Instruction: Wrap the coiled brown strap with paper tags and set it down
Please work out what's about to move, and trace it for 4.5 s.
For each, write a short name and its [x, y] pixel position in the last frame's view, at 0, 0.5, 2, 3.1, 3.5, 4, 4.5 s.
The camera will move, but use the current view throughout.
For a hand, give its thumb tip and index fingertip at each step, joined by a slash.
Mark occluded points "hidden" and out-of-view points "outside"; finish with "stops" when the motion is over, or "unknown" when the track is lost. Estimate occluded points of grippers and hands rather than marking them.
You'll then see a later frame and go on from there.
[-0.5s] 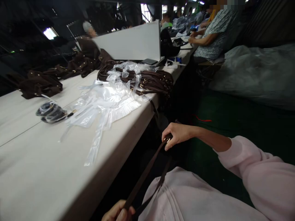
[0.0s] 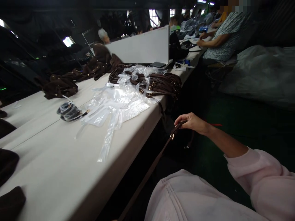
long brown strap with gold clasps: [154, 165] [150, 161] [172, 163] [173, 180] [167, 174] [171, 178] [168, 180]
right hand: [176, 129]/[174, 126] [170, 153]/[168, 152] [184, 144]/[183, 143] [178, 162]/[173, 161] [169, 187]/[161, 179] [171, 193]/[165, 186] [172, 189]/[164, 187]

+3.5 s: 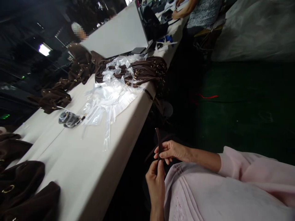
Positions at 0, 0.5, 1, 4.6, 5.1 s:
long clear plastic strip: hidden hidden hidden [126, 167] [117, 181]
left hand: [163, 162]/[165, 167] [164, 162]/[167, 168] [160, 161]/[163, 157] unknown
right hand: [160, 155]/[156, 152] [163, 159]/[160, 156] [162, 156]/[159, 157] [110, 125]/[110, 124] [92, 150]/[83, 147]

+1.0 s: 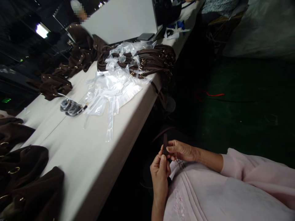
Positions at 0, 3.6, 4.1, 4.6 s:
long clear plastic strip: hidden [128, 157] [120, 171] [98, 208]
right hand: [167, 151]/[162, 151] [113, 116]/[113, 114] [97, 140]/[88, 136] outside

